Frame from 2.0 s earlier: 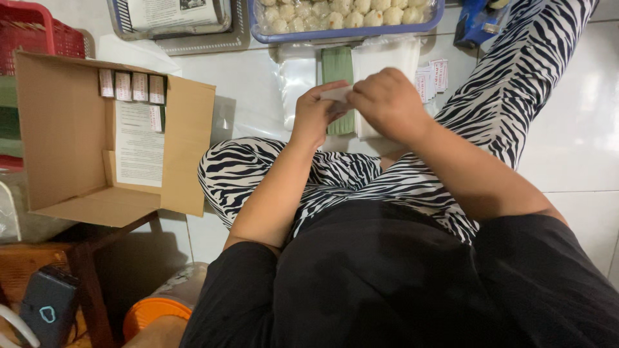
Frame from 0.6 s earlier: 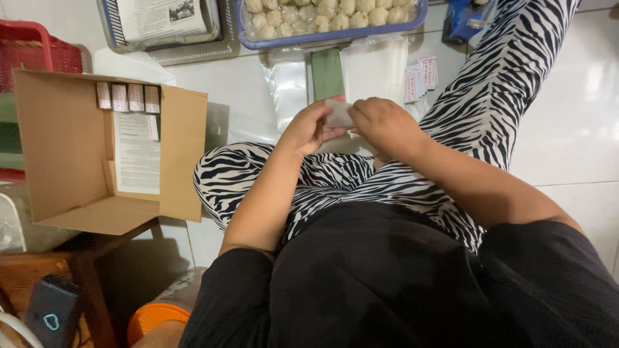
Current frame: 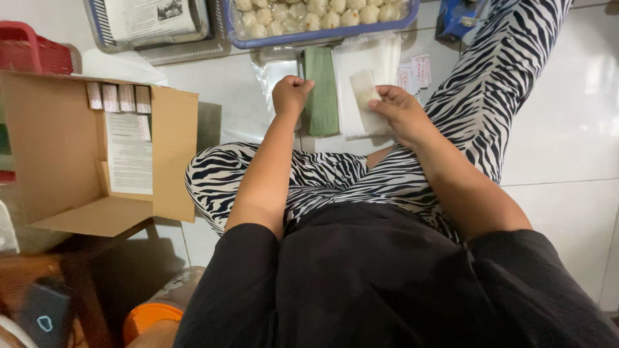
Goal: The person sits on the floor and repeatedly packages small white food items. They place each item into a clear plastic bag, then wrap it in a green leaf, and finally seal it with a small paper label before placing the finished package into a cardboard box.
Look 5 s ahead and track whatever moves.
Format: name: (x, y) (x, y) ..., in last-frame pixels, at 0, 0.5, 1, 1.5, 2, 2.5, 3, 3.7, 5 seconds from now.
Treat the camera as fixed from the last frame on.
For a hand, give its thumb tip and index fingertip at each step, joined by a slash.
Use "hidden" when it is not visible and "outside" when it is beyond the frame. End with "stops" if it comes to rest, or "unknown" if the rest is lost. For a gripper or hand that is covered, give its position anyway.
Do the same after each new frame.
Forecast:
white food ball in clear plastic wrap: (367, 98) (354, 80) (329, 89) (327, 94) (337, 101) hidden hidden hidden hidden
green leaf wrapper: (320, 90) (321, 81) (328, 99) (324, 102) (338, 132) (354, 108) (359, 120) (342, 124) (339, 102)
left hand: (314, 81)/(304, 85) (312, 80)/(308, 75) (300, 83)/(332, 79) (329, 95)/(333, 87) (339, 117)/(347, 101) (347, 115)/(357, 102) (354, 122)/(355, 116) (338, 111)/(347, 99) (340, 111)/(337, 83)
right hand: (371, 103)/(369, 93) (358, 87)/(355, 76) (336, 96)/(338, 81) (354, 94)/(355, 68) (349, 146)/(327, 128) (352, 115)/(370, 94) (365, 111)/(362, 101) (359, 118)/(347, 104) (350, 101)/(344, 89)

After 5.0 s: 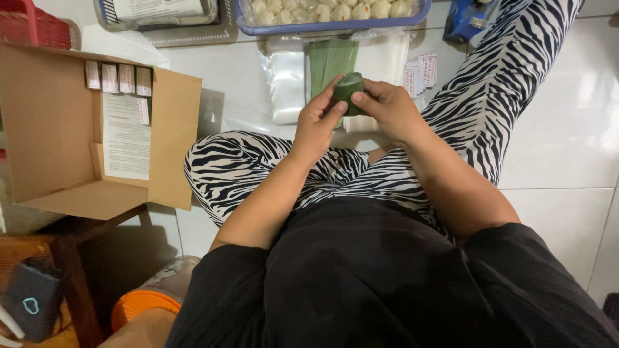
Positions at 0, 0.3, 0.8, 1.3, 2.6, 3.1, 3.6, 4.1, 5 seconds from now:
green leaf wrapper: (349, 94) (355, 95) (371, 95) (350, 92) (346, 99) (345, 101) (333, 104) (306, 94) (313, 96)
clear plastic bag: (287, 86) (287, 86) (288, 87) (336, 89) (348, 96) (345, 98) (336, 100) (313, 93) (319, 94)
left hand: (345, 106)/(343, 78) (309, 80)/(292, 60) (280, 72)/(272, 75) (325, 111)/(344, 77) (344, 100)/(343, 84) (342, 102)/(344, 86) (335, 103)/(332, 88) (308, 93)/(304, 81) (313, 93)/(312, 82)
right hand: (356, 97)/(350, 85) (364, 91)/(357, 91) (378, 91)/(371, 92) (361, 86)/(352, 90) (359, 96)/(348, 93) (352, 98)/(346, 90) (349, 109)/(344, 97) (397, 85)/(422, 77) (423, 68)/(425, 64)

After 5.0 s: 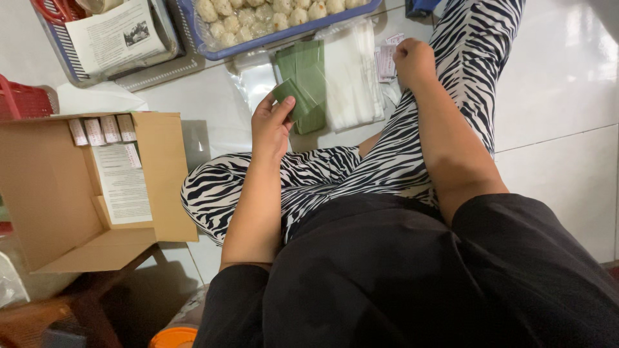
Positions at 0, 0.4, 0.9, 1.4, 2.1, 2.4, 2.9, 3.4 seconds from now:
green leaf wrapper: (290, 102) (291, 102) (292, 102) (292, 102) (294, 103) (293, 101) (303, 98) (306, 99)
clear plastic bag: (292, 101) (293, 100) (294, 100) (294, 100) (296, 101) (294, 100) (303, 97) (307, 98)
small white paper label with red print: hidden hidden hidden (389, 58) (386, 55) (354, 84) (325, 88) (318, 93)
left hand: (290, 100)/(286, 88) (290, 101)/(286, 88) (292, 102)/(287, 89) (292, 102)/(286, 88) (293, 102)/(287, 89) (292, 101)/(287, 89) (299, 98)/(289, 81) (309, 98)/(286, 78)
right hand: (393, 48)/(395, 43) (389, 77)/(379, 49) (381, 73)/(387, 61) (395, 64)/(395, 45) (382, 63)/(389, 41) (352, 89)/(357, 74) (336, 89)/(337, 85) (323, 90)/(328, 89)

